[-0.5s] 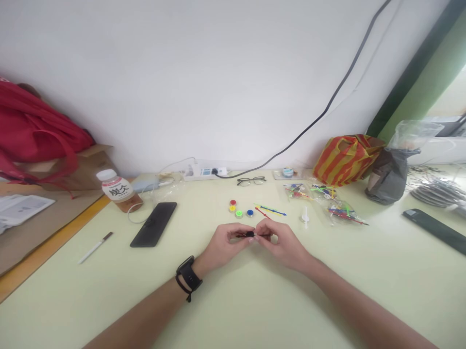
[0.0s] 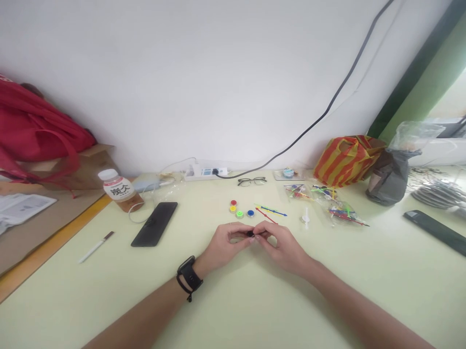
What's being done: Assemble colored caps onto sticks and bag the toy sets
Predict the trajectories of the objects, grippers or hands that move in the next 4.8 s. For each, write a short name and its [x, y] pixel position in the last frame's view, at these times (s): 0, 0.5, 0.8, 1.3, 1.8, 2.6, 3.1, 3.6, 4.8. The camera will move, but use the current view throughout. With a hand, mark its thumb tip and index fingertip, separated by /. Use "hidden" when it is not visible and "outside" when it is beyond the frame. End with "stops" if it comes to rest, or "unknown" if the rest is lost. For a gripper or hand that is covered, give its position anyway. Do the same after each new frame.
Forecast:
black cap: [250, 234] [249, 234] [248, 235] [249, 228] [249, 229] [253, 234] hidden hidden [301, 218]
thin black stick: hidden hidden hidden [253, 233] [251, 232] [255, 236] [253, 247] [268, 248] [299, 217]
left hand: [256, 241]/[260, 233] [253, 239]/[257, 233] [255, 240]/[255, 237] [251, 233]/[251, 227] [248, 231]/[247, 225] [252, 238]/[251, 231] [233, 212]/[237, 217] [237, 214]/[239, 221] [241, 219]/[242, 224]
right hand: [260, 238]/[254, 237] [260, 235]/[258, 236] [259, 235]/[258, 236] [264, 225]/[258, 212] [264, 225]/[276, 251] [257, 236]/[265, 247] [257, 246]/[261, 254] [271, 248]/[278, 255] [296, 217]/[299, 217]

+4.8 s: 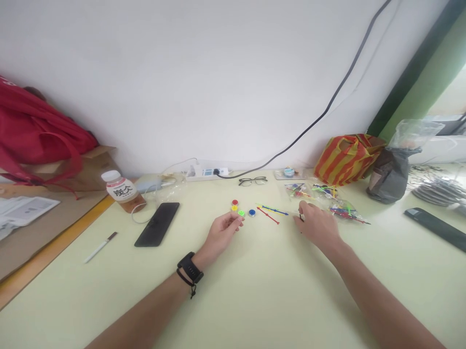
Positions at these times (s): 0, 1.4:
green cap: [242, 213] [248, 230]
left hand: [243, 218]/[244, 223] [249, 233]/[253, 230]
right hand: [298, 216]/[300, 216] [275, 224]/[270, 220]

